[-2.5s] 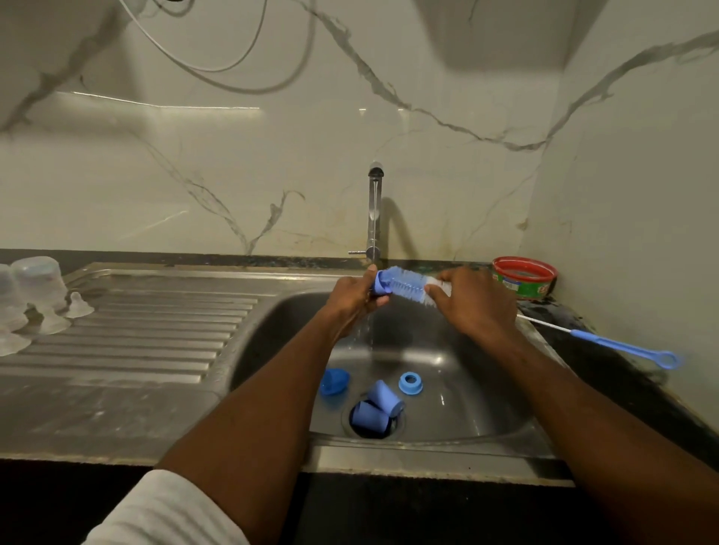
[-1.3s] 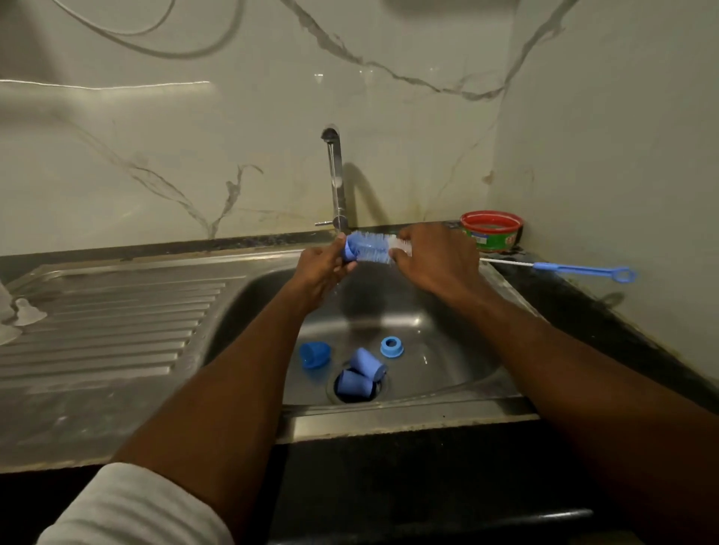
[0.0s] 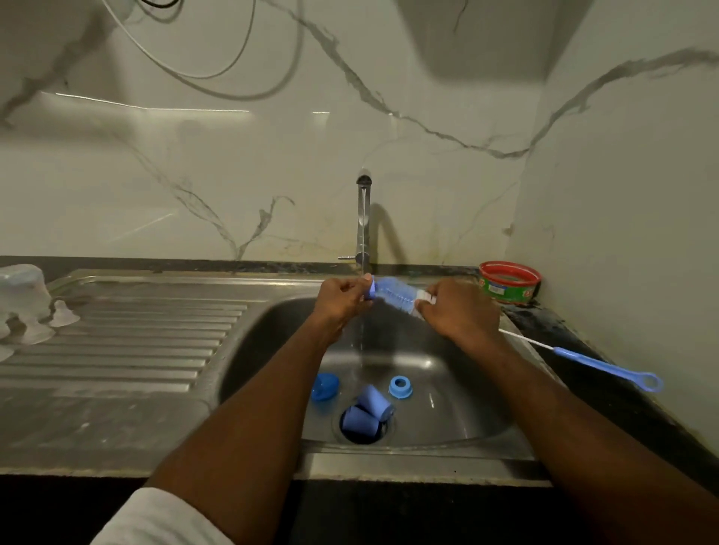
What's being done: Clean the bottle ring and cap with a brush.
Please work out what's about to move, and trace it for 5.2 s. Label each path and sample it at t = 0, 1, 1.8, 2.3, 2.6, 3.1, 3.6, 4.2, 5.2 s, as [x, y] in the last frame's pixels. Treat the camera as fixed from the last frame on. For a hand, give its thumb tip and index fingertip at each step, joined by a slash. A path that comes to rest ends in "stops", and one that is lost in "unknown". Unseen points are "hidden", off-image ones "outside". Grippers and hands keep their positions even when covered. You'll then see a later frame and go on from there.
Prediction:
blue and white bottle brush: [407, 297] [398, 294] [386, 293] [392, 287] [387, 246] [377, 312] [264, 283] [59, 317] [347, 300]
periwinkle bottle ring: [371, 289] [362, 290] [370, 300] [363, 298] [343, 257] [319, 328] [205, 301] [34, 343] [38, 355]
left hand: [368, 279]/[372, 285] [374, 303]/[361, 284] [376, 307]/[365, 296] [372, 301]/[362, 295] [347, 273]/[338, 245] [328, 339]/[310, 328] [211, 304]/[196, 299] [28, 346]/[4, 341] [308, 343]/[300, 332]
right hand: [419, 300]/[430, 300] [411, 304]/[420, 298] [402, 301]/[406, 290] [412, 300]/[414, 295] [411, 266]/[420, 264] [400, 317]/[405, 309] [274, 290]/[284, 291] [74, 320]/[101, 313] [351, 310]/[367, 317]

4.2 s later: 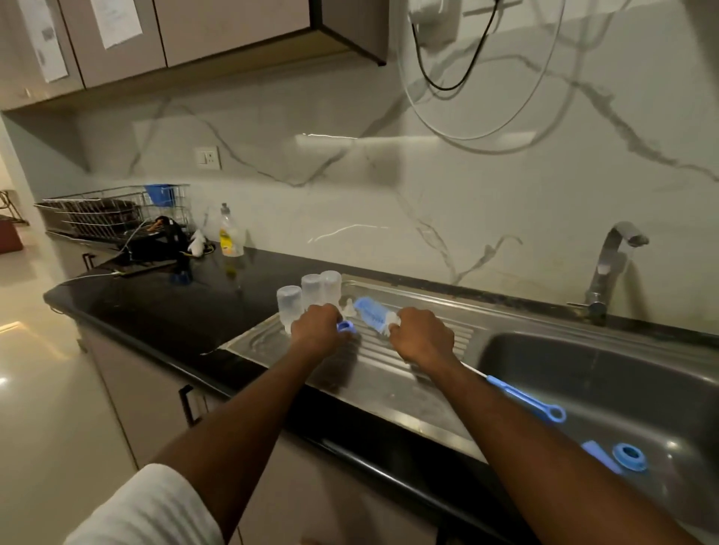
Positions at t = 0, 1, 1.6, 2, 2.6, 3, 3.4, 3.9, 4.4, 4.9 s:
blue and white bottle brush: [380, 318] [605, 355] [646, 408] [648, 404] [654, 400] [655, 389] [635, 365] [644, 349] [642, 334] [652, 333]
sky blue bottle ring: [629, 456] [629, 456] [629, 456] [629, 456] [630, 467] [630, 420] [581, 360] [585, 346] [613, 336] [618, 335]
left hand: [352, 330]/[339, 323] [545, 382]/[535, 370] [616, 440]/[608, 427] [631, 468]/[618, 451] [631, 466]/[615, 443] [634, 426]/[614, 421] [595, 367]/[585, 367] [584, 342]/[582, 334] [612, 341]/[613, 332] [620, 340]/[583, 324]
right hand: [391, 323]/[398, 320] [613, 367]/[625, 378] [687, 429]/[680, 416] [691, 426]/[682, 414] [686, 421]/[685, 415] [682, 405]/[685, 397] [656, 378]/[664, 370] [666, 363]/[676, 357] [668, 345]/[675, 337] [679, 345]/[686, 335]

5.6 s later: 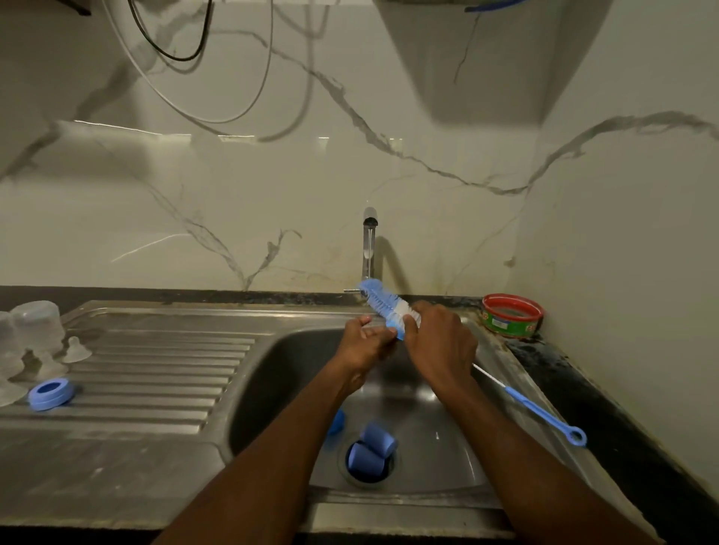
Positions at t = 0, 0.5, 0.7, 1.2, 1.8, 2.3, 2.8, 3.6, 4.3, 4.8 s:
blue and white bottle brush: [392, 307] [396, 305] [390, 316] [379, 320] [382, 315] [378, 310] [380, 301] [384, 319] [404, 329] [395, 327]
sky blue bottle ring: [394, 326] [400, 328] [372, 318] hidden hidden hidden [370, 313] [379, 334] [369, 331] [371, 325]
left hand: [396, 332]/[377, 320] [396, 333]/[377, 315] [370, 323]/[348, 309] [379, 329]/[370, 319] [380, 330]/[354, 312] [397, 342]/[379, 317] [358, 319]/[369, 318] [367, 327]/[340, 304] [373, 336]/[364, 325] [373, 331]/[371, 329]
right hand: [406, 313]/[415, 305] [412, 314]/[422, 307] [407, 324]/[415, 315] [396, 324]/[404, 316] [400, 327]/[405, 313] [396, 325]/[400, 317] [398, 316]/[406, 311] [400, 326]/[408, 318] [417, 344]/[431, 330] [409, 331]/[419, 324]

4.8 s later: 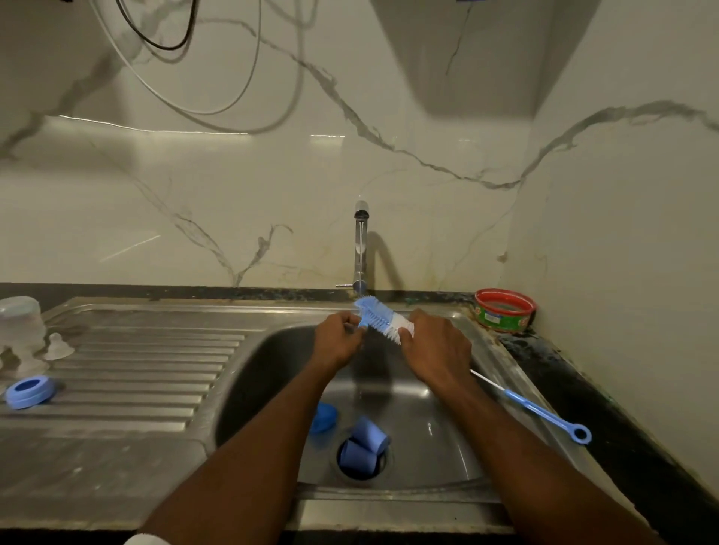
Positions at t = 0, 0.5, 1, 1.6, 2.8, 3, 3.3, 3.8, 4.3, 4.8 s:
sky blue bottle ring: [363, 320] [360, 318] [353, 323] [355, 325] [350, 327] [354, 320] [355, 323] [347, 317] [354, 325] [357, 325]
left hand: [365, 326]/[362, 324] [368, 332]/[353, 307] [363, 335]/[358, 312] [365, 335]/[356, 312] [363, 335]/[355, 315] [362, 326]/[352, 307] [363, 330]/[357, 310] [358, 324]/[348, 307] [362, 332]/[353, 312] [366, 329]/[357, 310]

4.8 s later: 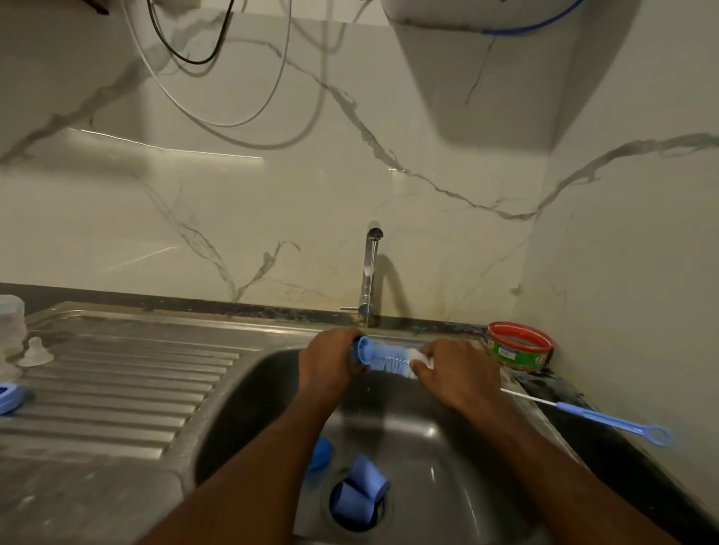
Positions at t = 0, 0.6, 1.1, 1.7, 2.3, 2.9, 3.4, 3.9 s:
blue and white bottle brush: [397, 360] [404, 343] [402, 356] [401, 361] [401, 356] [397, 360] [402, 353] [392, 346]

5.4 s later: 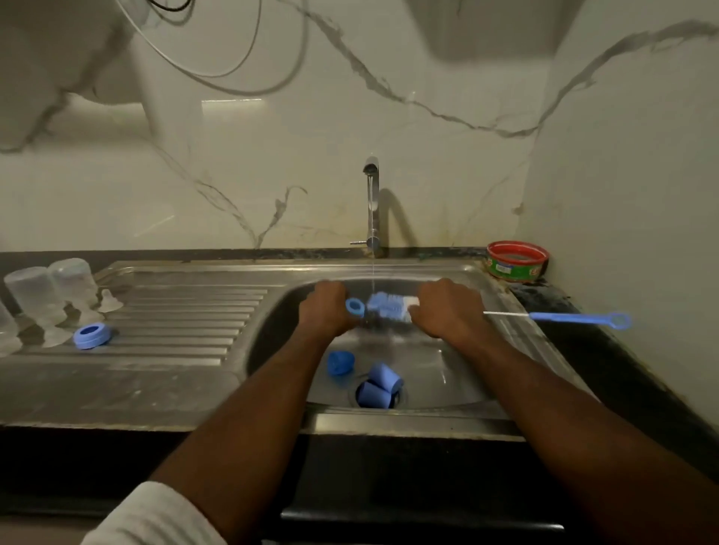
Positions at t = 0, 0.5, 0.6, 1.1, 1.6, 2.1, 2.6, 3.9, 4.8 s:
blue and white bottle brush: [397, 308] [393, 302] [383, 299] [181, 292] [143, 286] [242, 277] [370, 328] [392, 274] [384, 263]
sky blue bottle ring: [355, 307] [340, 304] [321, 302] [153, 289] [135, 313] [124, 318] stops
periwinkle bottle ring: hidden hidden hidden hidden hidden hidden [301, 406] [369, 274] [366, 272]
left hand: [360, 315]/[348, 301] [345, 319]/[332, 303] [326, 315]/[314, 295] [148, 291]/[139, 285] [126, 312]/[110, 298] [197, 294]/[195, 288] [344, 355]/[338, 354] [378, 273]/[374, 275] [369, 275]/[375, 270]
right hand: [415, 301]/[424, 294] [413, 309]/[425, 307] [400, 307]/[413, 303] [199, 295]/[219, 290] [158, 289]/[177, 283] [256, 281]/[273, 277] [385, 326]/[393, 317] [406, 285]/[414, 278] [402, 280]/[409, 267]

